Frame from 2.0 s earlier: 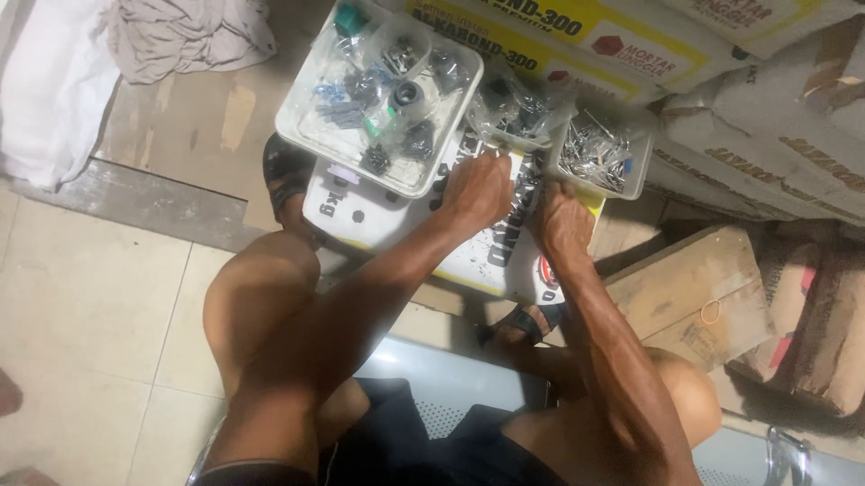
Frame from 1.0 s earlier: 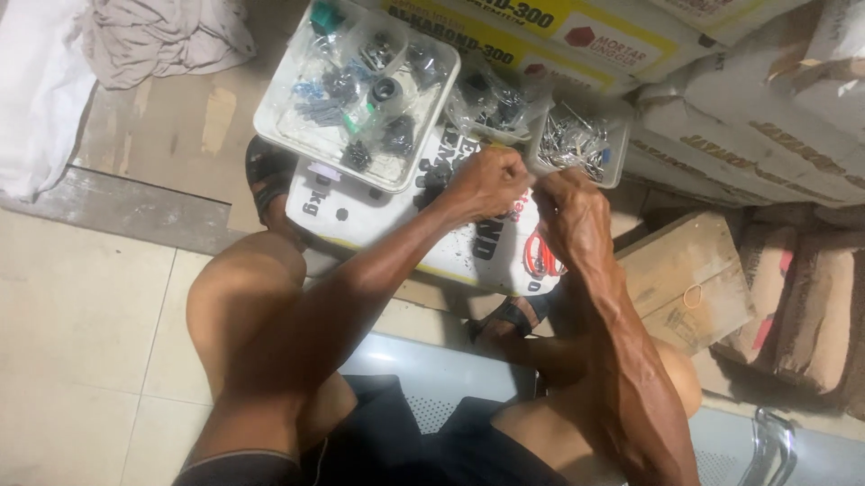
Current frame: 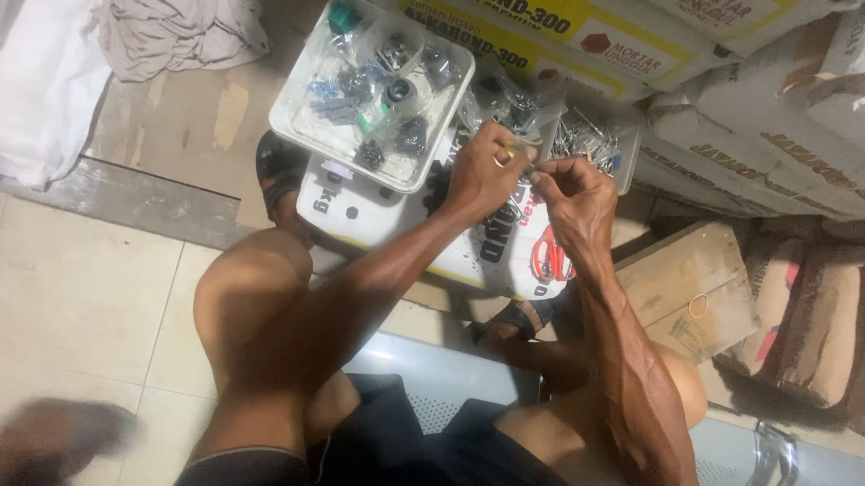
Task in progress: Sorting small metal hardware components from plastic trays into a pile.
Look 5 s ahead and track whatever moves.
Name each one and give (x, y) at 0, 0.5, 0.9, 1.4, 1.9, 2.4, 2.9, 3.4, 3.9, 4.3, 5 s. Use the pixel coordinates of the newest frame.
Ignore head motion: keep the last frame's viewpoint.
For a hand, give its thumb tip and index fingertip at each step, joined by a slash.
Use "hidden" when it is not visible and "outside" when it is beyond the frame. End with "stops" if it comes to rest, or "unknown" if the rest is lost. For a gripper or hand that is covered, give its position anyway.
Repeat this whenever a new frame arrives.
small metal screw: (531, 169) (503, 208) hidden hidden hidden hidden hidden hidden hidden hidden hidden
small metal screw: hidden hidden hidden hidden (523, 174) (549, 178) (528, 172) (499, 210) hidden hidden hidden
small metal screw: hidden hidden hidden hidden hidden hidden hidden hidden hidden (507, 179) (560, 176)
left hand: (529, 151)/(513, 148) (487, 174)/(483, 170) (479, 164)/(478, 167) (482, 173)/(482, 171) (497, 176)/(503, 171) (526, 172)/(525, 179) (525, 169)/(522, 174) (478, 175)/(479, 174) (479, 173)/(477, 176) (499, 163)/(498, 168) (529, 183)/(521, 192)
right hand: (534, 178)/(541, 171) (501, 223)/(507, 216) (505, 213)/(507, 193) (508, 188)/(514, 187) (527, 176)/(529, 174) (561, 183)/(558, 178) (527, 179)/(531, 173) (502, 212)/(503, 210) (502, 186)/(502, 175) (512, 194)/(507, 177) (562, 187)/(567, 167)

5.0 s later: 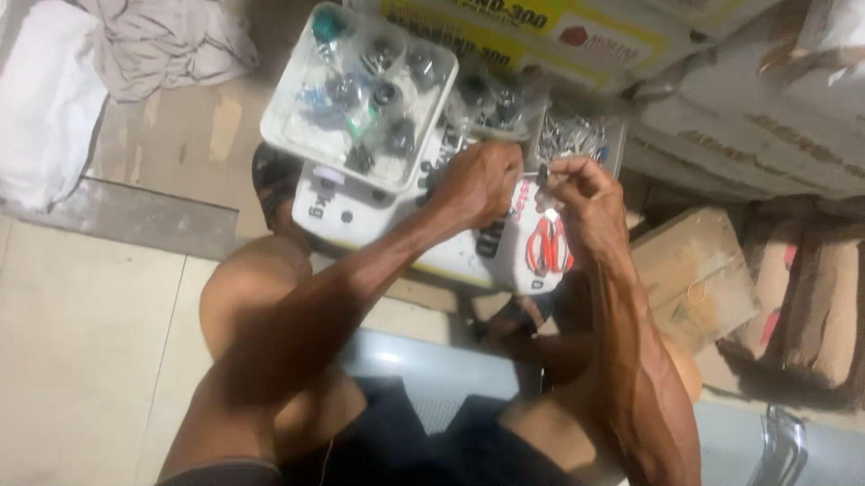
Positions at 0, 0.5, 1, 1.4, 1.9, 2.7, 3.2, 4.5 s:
small metal screw: (542, 173) (517, 189) (511, 188) hidden hidden hidden hidden hidden
left hand: (514, 181)/(507, 191) (505, 192)/(503, 203) (501, 176)/(494, 186) (471, 160)/(470, 168) (495, 165)/(495, 176) (503, 173)/(506, 178) (496, 177)/(502, 185) (479, 182)/(473, 197)
right hand: (544, 184)/(548, 164) (517, 193)/(518, 184) (505, 198)/(508, 191) (477, 221)/(481, 213) (503, 187)/(503, 178) (534, 185)/(524, 165) (512, 182)/(512, 170) (506, 225)/(511, 212)

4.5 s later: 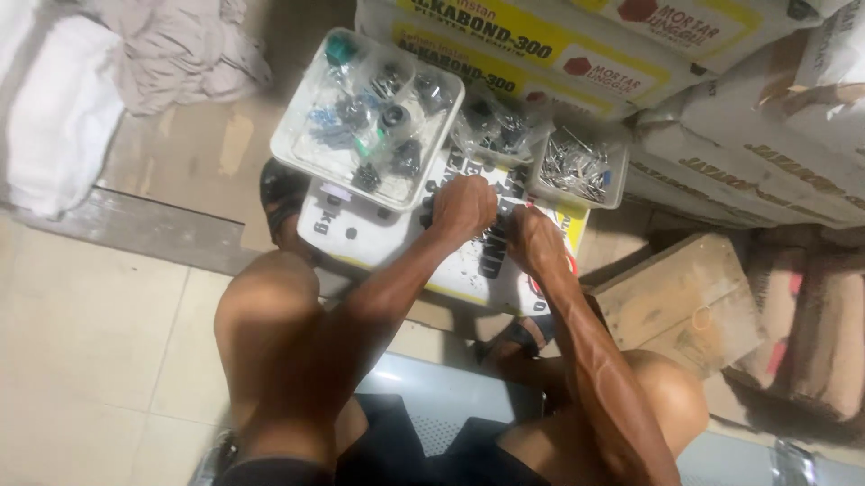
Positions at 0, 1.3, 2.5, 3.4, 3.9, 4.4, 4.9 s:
small metal screw: hidden (509, 190) (520, 180) (534, 174) hidden hidden hidden
left hand: (485, 199)/(479, 213) (499, 189)/(505, 194) (497, 166)/(499, 159) (522, 174)/(534, 169) (502, 196)/(505, 206) (478, 196)/(476, 203) (467, 226)/(465, 229)
right hand: (510, 242)/(516, 229) (515, 195)/(515, 193) (528, 185)/(524, 179) (534, 179)/(538, 157) (527, 243)/(525, 236) (475, 250)/(476, 237) (516, 225)/(513, 221)

